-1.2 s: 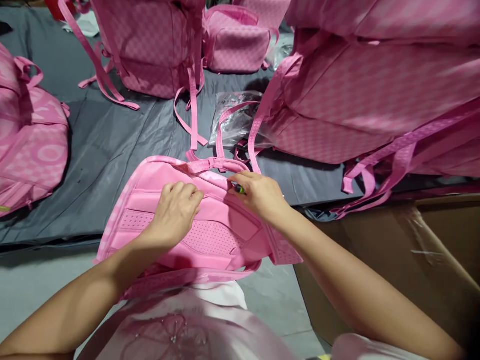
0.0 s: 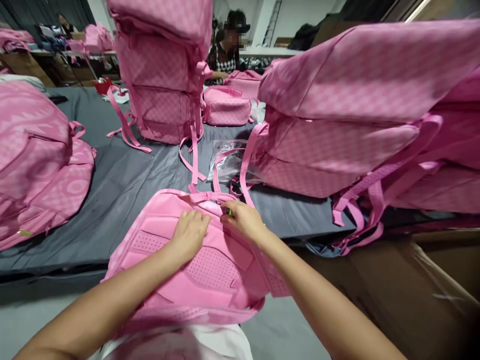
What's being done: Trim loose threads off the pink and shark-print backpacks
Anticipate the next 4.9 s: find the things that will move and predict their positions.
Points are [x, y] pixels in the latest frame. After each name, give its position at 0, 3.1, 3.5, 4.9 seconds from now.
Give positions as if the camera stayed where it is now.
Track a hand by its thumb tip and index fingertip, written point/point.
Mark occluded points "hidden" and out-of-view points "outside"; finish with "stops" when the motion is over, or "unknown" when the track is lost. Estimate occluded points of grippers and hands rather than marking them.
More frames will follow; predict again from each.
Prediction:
pink checkered backpack: [193, 260] [255, 38] [237, 70] [226, 84]
pink shark-print backpack: [29, 145] [29, 145] [29, 145] [162, 234]
green pen-shaped thread trimmer: [229, 212] hidden hidden [182, 262]
left hand: [204, 230]/[206, 223] [249, 59]/[256, 50] [232, 110]/[231, 103] unknown

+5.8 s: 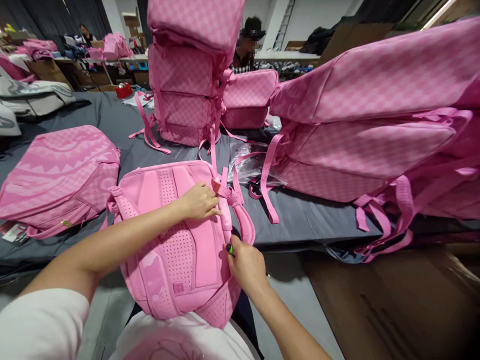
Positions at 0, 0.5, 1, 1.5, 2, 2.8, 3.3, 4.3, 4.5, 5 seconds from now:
pink shark-print backpack: [179, 240] [180, 237] [175, 233] [170, 227] [169, 228] [169, 225] [175, 229] [217, 263] [218, 258] [216, 257]
green pen-shaped thread trimmer: [229, 249] [237, 245] [246, 197] [241, 216] [238, 215] [234, 217] [232, 216] [240, 249] [228, 252] [240, 249]
left hand: [223, 215]/[213, 206] [207, 194]/[199, 181] [210, 216]/[207, 210] [210, 213]/[206, 217] [210, 213]/[206, 217] [210, 212]/[207, 216] [210, 211]/[206, 214] [209, 210]/[221, 184] [206, 206]/[214, 176] [214, 219]/[241, 188]
right hand: [231, 247]/[230, 246] [236, 245]/[233, 241] [244, 194]/[236, 191] [227, 211]/[226, 214] [221, 213]/[221, 216] [218, 214]/[219, 216] [218, 216]/[218, 220] [226, 235]/[221, 230] [217, 240]/[215, 236] [227, 242]/[225, 232]

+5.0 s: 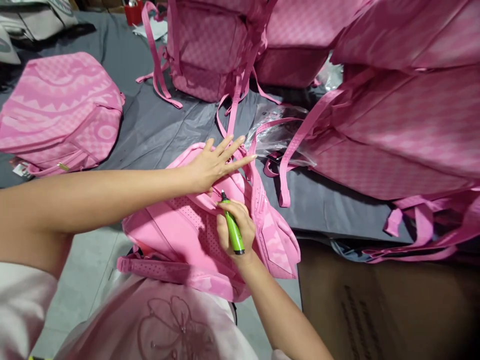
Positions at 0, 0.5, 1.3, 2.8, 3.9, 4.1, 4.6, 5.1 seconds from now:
pink shark-print backpack: [210, 225] [209, 220] [209, 211] [201, 207] [212, 215] [214, 220] [216, 226] [223, 217]
green pen-shaped thread trimmer: [233, 226] [236, 180] [239, 193] [236, 199] [232, 199] [235, 201] [224, 197] [222, 197]
left hand: [214, 188]/[254, 156] [217, 180]/[241, 141] [219, 171]/[235, 145] [218, 167]/[234, 146] [218, 173]/[234, 144] [204, 185]/[229, 145] [198, 173]/[225, 142] [193, 171]/[219, 137]
right hand: [220, 215]/[219, 205] [222, 183]/[236, 167] [231, 197]/[221, 191] [225, 197]/[219, 190] [225, 198]/[219, 193] [225, 197]/[218, 190] [216, 195]/[212, 184] [214, 194]/[207, 185]

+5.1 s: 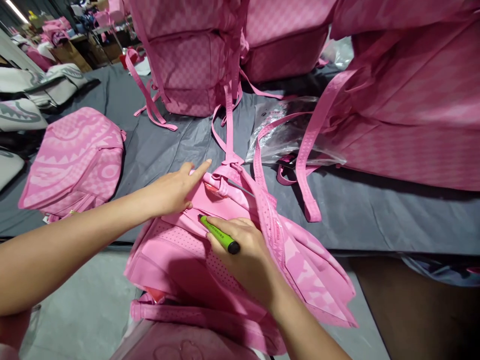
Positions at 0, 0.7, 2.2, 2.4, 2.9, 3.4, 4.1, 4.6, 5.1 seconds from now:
pink shark-print backpack: [225, 260] [224, 255] [216, 252] [212, 253] [207, 256] [213, 254] [199, 277] [205, 266] [208, 258]
green pen-shaped thread trimmer: [220, 235] [208, 227] [202, 225] [202, 224] [338, 224] [312, 237] [278, 253] [244, 218] [218, 222]
black thread snips: [287, 172] [287, 172] [287, 172] [287, 172] [287, 172] [269, 182] [222, 207] [219, 208] [204, 221]
left hand: [188, 203]/[209, 163] [187, 197]/[208, 164] [186, 197]/[205, 165] [186, 196]/[205, 166] [188, 199]/[205, 167] [189, 198]/[207, 167] [205, 210]/[206, 216] [191, 229]/[190, 219] [184, 232]/[188, 224]
right hand: [211, 232]/[200, 222] [202, 224]/[196, 216] [199, 223]/[192, 218] [197, 221]/[192, 218] [283, 196]/[274, 190] unknown

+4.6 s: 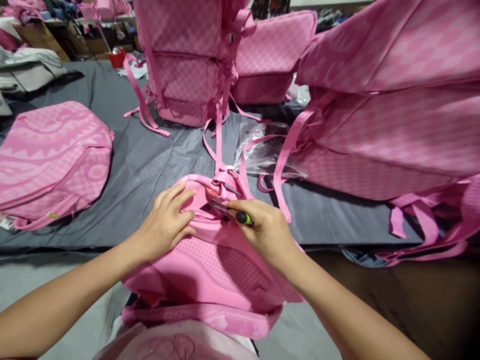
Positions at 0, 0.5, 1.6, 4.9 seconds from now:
pink shark-print backpack: [209, 260] [209, 254] [207, 270] outside
pink shark-print backpack: [54, 163] [54, 163] [54, 163] [43, 183]
green pen-shaped thread trimmer: [241, 217] [215, 222] [187, 219] [286, 244]
black thread snips: [216, 209] [200, 221] hidden hidden
left hand: [194, 228]/[191, 219] [186, 231]/[191, 223] [173, 228]/[165, 197] outside
right hand: [240, 215]/[222, 207] [219, 222]/[212, 224] [180, 226]/[183, 220] [249, 244]/[243, 214]

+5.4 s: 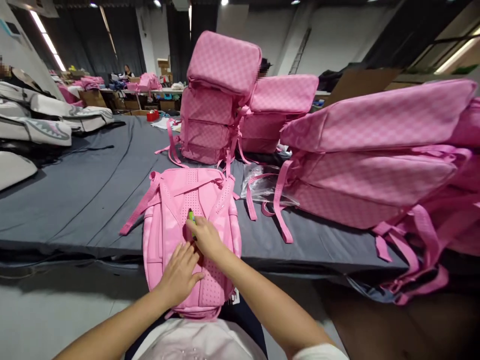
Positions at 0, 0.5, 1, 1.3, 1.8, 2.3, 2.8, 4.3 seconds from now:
pink shark-print backpack: [192, 240] [201, 240] [205, 236] [212, 237] [205, 234] [201, 227] [195, 218] [194, 217]
green pen-shaped thread trimmer: [191, 218] [229, 219] [238, 208] [253, 229] [248, 241] [258, 223] [250, 220] [248, 214]
left hand: [198, 270]/[198, 251] [212, 242]/[214, 227] [267, 319]/[264, 304] [237, 214]/[235, 213] [234, 205]/[220, 200] [229, 226]/[226, 218] [229, 220]/[227, 221] [227, 217]/[225, 219]
right hand: [201, 231]/[191, 223] [227, 223]/[227, 210] [231, 214]/[229, 200] [248, 234]/[245, 219] [245, 249]/[241, 233] [249, 220]/[246, 219] [238, 215]/[240, 218] [235, 216]/[236, 217]

